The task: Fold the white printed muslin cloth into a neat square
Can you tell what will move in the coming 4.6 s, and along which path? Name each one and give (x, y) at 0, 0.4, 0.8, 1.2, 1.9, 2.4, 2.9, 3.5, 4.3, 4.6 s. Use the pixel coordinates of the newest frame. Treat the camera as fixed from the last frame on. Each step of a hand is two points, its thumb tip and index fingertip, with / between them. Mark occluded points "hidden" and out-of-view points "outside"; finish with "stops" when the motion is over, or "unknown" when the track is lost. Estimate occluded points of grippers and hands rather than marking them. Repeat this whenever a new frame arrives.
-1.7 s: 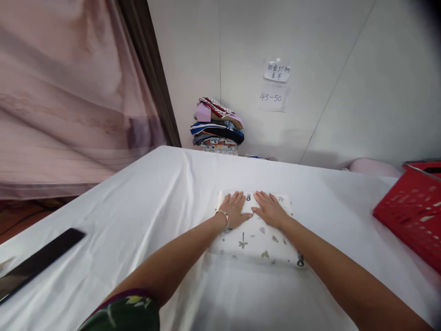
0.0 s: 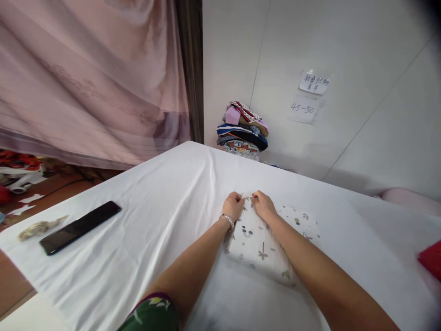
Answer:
white printed muslin cloth: (271, 237) (272, 238) (274, 236) (274, 236) (274, 236) (279, 245) (285, 256) (276, 255) (271, 254) (272, 252)
left hand: (242, 200)/(242, 201) (244, 200)/(247, 190) (250, 207)/(251, 199) (250, 207)/(251, 199) (250, 207)/(251, 199) (245, 217)/(236, 204) (240, 237)/(231, 222) (234, 216)/(234, 223) (238, 219)/(234, 217) (239, 220)/(237, 217)

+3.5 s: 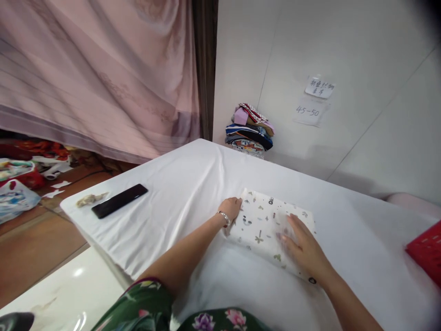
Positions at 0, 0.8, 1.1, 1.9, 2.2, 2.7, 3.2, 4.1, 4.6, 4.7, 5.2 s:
white printed muslin cloth: (274, 230) (270, 229) (270, 228) (269, 228) (269, 228) (270, 228) (267, 227) (290, 221) (289, 232) (289, 233) (285, 229)
left hand: (240, 200)/(239, 207) (243, 204)/(240, 203) (243, 204)/(242, 202) (242, 203)/(241, 204) (242, 202)/(240, 204) (240, 198)/(240, 204) (244, 200)/(241, 205) (242, 198)/(242, 201) (260, 213)/(259, 211) (264, 219)/(261, 212) (275, 244)/(275, 226)
right hand: (285, 237)/(286, 218) (275, 236)/(276, 222) (274, 235)/(276, 221) (274, 235)/(274, 221) (273, 233)/(273, 219) (242, 206)/(243, 195) (255, 197)/(253, 191) (304, 200)/(311, 212) (311, 231)/(319, 242) (313, 232)/(321, 241) (263, 198)/(266, 188)

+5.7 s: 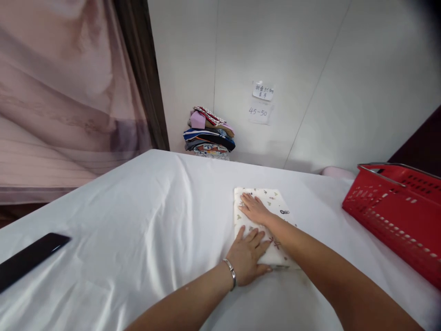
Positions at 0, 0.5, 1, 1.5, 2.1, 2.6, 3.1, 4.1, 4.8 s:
white printed muslin cloth: (264, 226) (264, 226) (264, 226) (264, 226) (265, 225) (266, 225) (265, 225) (233, 223) (232, 218)
left hand: (274, 270)/(274, 242) (274, 271)/(274, 242) (253, 231)/(250, 221) (251, 233)/(250, 223) (250, 234)/(250, 224) (250, 235)/(250, 224) (248, 227)/(244, 215) (207, 207)/(207, 202) (262, 258)/(255, 245)
right hand: (241, 207)/(241, 197) (286, 224)/(286, 213) (285, 206)/(284, 204) (279, 195)/(280, 198) (281, 196)/(281, 195) (269, 200)/(274, 192) (292, 229)/(294, 217) (288, 231)/(287, 224) (277, 209)/(273, 207)

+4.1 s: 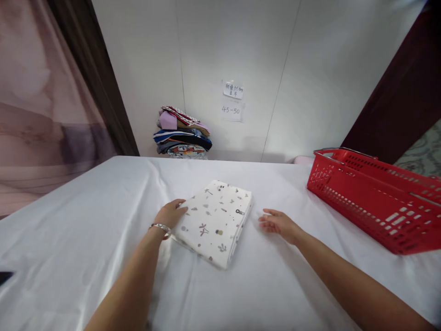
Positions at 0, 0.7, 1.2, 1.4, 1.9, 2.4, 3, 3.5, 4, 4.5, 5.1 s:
left hand: (186, 209)/(186, 203) (242, 244)/(235, 235) (235, 244)/(232, 242) (236, 244)/(232, 242) (241, 241)/(232, 242) (239, 241)/(232, 242) (237, 244)/(234, 244) (245, 248)/(236, 245) (247, 251)/(237, 246) (243, 243)/(234, 244) (187, 218)/(179, 217)
right hand: (263, 215)/(263, 210) (253, 199)/(251, 198) (254, 197)/(252, 198) (254, 197)/(252, 199) (251, 194)/(250, 197) (250, 193)/(252, 199) (240, 199)/(238, 191) (228, 206)/(230, 195) (219, 210)/(222, 198) (245, 199)/(243, 197) (245, 201)/(247, 202)

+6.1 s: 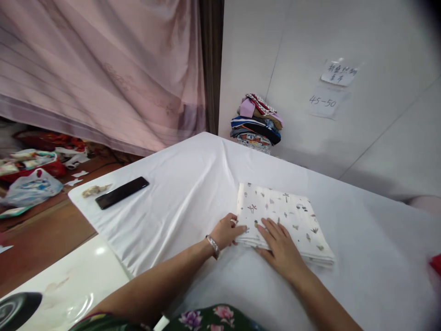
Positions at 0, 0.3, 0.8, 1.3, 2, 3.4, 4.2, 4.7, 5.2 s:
white printed muslin cloth: (283, 221) (282, 223) (282, 227) (281, 226) (283, 228) (272, 218) (268, 223) stops
left hand: (246, 226)/(239, 223) (243, 228)/(237, 224) (243, 226)/(238, 222) (244, 235)/(236, 238) (246, 233)/(239, 229) (238, 221)/(232, 206) (256, 221)/(253, 204) (267, 207)/(262, 192) (266, 208)/(262, 193)
right hand: (261, 247)/(258, 226) (262, 248)/(257, 229) (246, 245)/(240, 224) (255, 233)/(247, 225) (257, 236)/(246, 226) (315, 246)/(316, 232) (282, 216)/(292, 204) (285, 217)/(295, 207) (273, 207)/(282, 197)

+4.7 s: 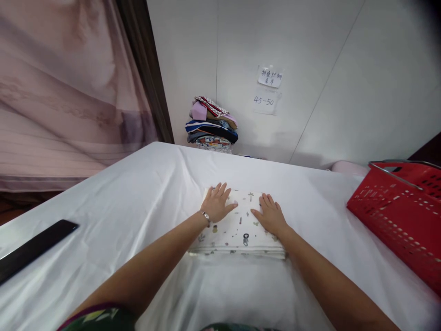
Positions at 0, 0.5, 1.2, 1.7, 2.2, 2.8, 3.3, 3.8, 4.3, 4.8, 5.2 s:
white printed muslin cloth: (239, 222) (239, 222) (239, 222) (239, 222) (239, 222) (238, 222) (244, 244) (248, 251) (246, 244) stops
left hand: (235, 207)/(229, 193) (235, 208)/(230, 194) (235, 207)/(230, 194) (229, 231)/(227, 214) (198, 255)/(213, 236) (197, 244)/(219, 231) (181, 258)/(210, 241) (212, 198)/(214, 197) (215, 202)/(212, 198) (216, 201)/(213, 199) (212, 203)/(213, 197)
right hand: (254, 210)/(261, 198) (242, 205)/(248, 192) (252, 238)/(254, 221) (256, 247)/(255, 229) (277, 258)/(263, 242) (280, 248)/(260, 237) (309, 259)/(281, 243) (282, 203)/(277, 195) (274, 209)/(273, 199) (271, 209)/(269, 201) (260, 294)/(238, 275)

